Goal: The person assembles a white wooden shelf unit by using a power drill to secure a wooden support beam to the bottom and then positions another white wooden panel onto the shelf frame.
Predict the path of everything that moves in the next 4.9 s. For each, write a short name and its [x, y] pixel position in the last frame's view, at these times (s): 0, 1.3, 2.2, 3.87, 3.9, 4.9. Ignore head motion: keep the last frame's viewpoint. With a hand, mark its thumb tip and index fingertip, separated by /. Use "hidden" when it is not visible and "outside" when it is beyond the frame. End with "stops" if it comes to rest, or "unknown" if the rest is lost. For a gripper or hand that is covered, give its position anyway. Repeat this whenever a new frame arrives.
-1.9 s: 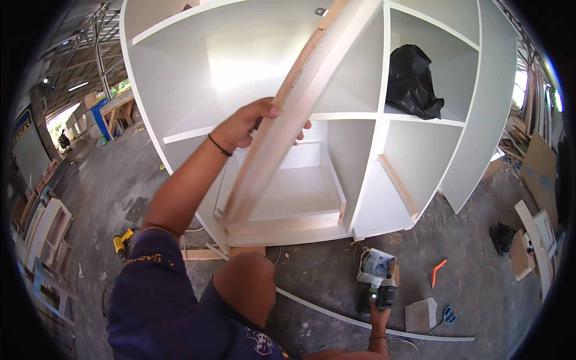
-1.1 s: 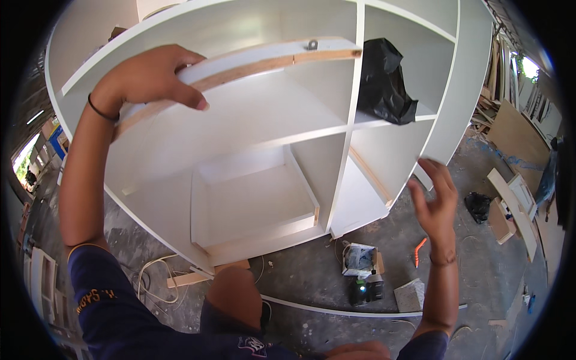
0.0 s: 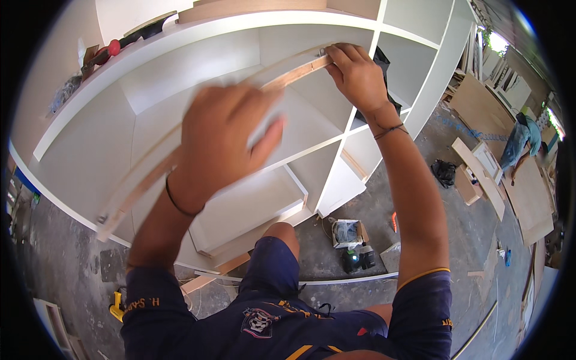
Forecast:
long white wooden support beam: [220, 112] [197, 121] [190, 122] [216, 111] [216, 110] [211, 112]
left hand: [272, 123]/[274, 100] [173, 130]/[184, 115] [167, 130]/[194, 122] [117, 170]/[123, 139] [116, 169]/[122, 140] [90, 171]/[102, 152]
right hand: [329, 64]/[330, 53] [332, 66]/[330, 53] [340, 83]/[347, 42] [327, 84]/[327, 56] [326, 85]/[327, 57] [335, 78]/[333, 52]

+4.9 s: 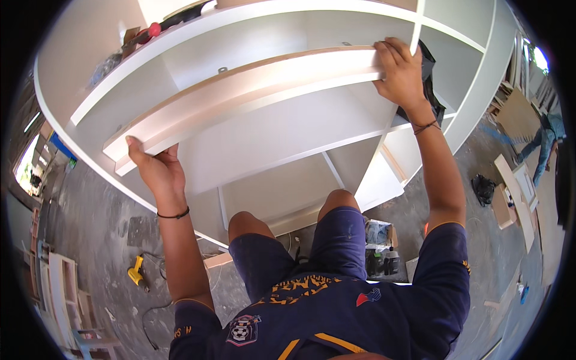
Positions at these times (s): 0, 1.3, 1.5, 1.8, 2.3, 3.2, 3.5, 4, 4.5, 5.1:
long white wooden support beam: [250, 93] [227, 93] [230, 91] [233, 88] [255, 84] [248, 56] [251, 49] [250, 42] [249, 46] [275, 27]
left hand: [127, 138]/[142, 123] [133, 164]/[114, 112] [133, 160]/[112, 119] [131, 149]/[108, 96] [118, 151]/[105, 102] [110, 132]/[92, 102] [108, 136]/[96, 102] [109, 125]/[89, 89] [109, 119]/[91, 79] [109, 119]/[87, 82]
right hand: [379, 72]/[377, 45] [391, 74]/[380, 43] [391, 75]/[381, 43] [390, 75]/[380, 44] [379, 68]/[375, 46] [393, 54]/[396, 20] [390, 50]/[392, 36] [393, 47]/[392, 38] [391, 47]/[390, 39] [395, 48]/[424, 25]

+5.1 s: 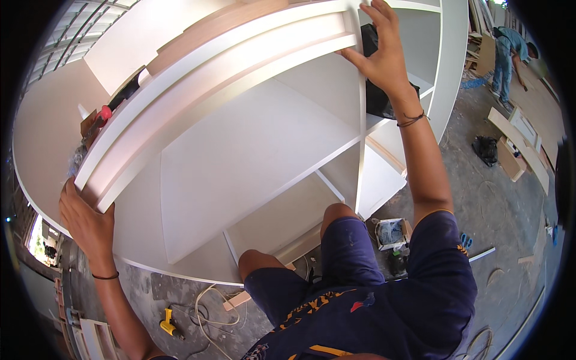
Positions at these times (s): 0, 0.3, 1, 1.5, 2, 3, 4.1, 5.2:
long white wooden support beam: [205, 79] [207, 81] [206, 81] [197, 83] [191, 93] [202, 86] [209, 77] [210, 62]
left hand: [100, 200]/[69, 176] [101, 199]/[70, 175] [101, 198]/[70, 174] [136, 198]/[94, 187] [178, 101]/[191, 89] [202, 100]/[192, 47] [201, 97]/[190, 43] [184, 102]/[166, 50]
right hand: [341, 46]/[361, 8] [355, 41]/[353, 35] [308, 57]/[310, 1] [302, 45]/[296, 3] [301, 44]/[297, 2] [332, 46]/[355, 14] [350, 47]/[348, 42] [410, 135]/[404, 124]

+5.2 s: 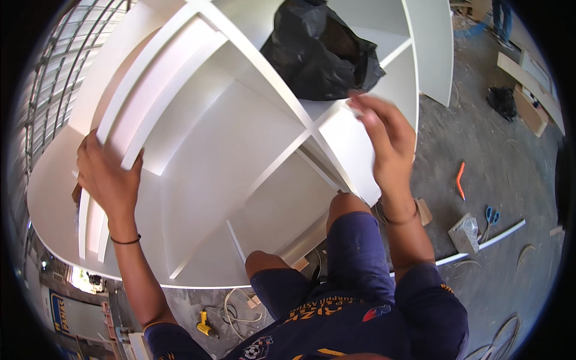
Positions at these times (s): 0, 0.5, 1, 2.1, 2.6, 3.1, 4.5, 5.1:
long white wooden support beam: [135, 112] [128, 123] [121, 132] [134, 135] [131, 140] [126, 147] [127, 145] [133, 130]
right hand: [366, 114]/[357, 100] [465, 218]/[466, 215] [412, 199]/[413, 201] [413, 217]/[413, 214] [413, 210]/[410, 210] [419, 215]/[417, 215] [419, 218]/[419, 223] [453, 247]/[450, 241]

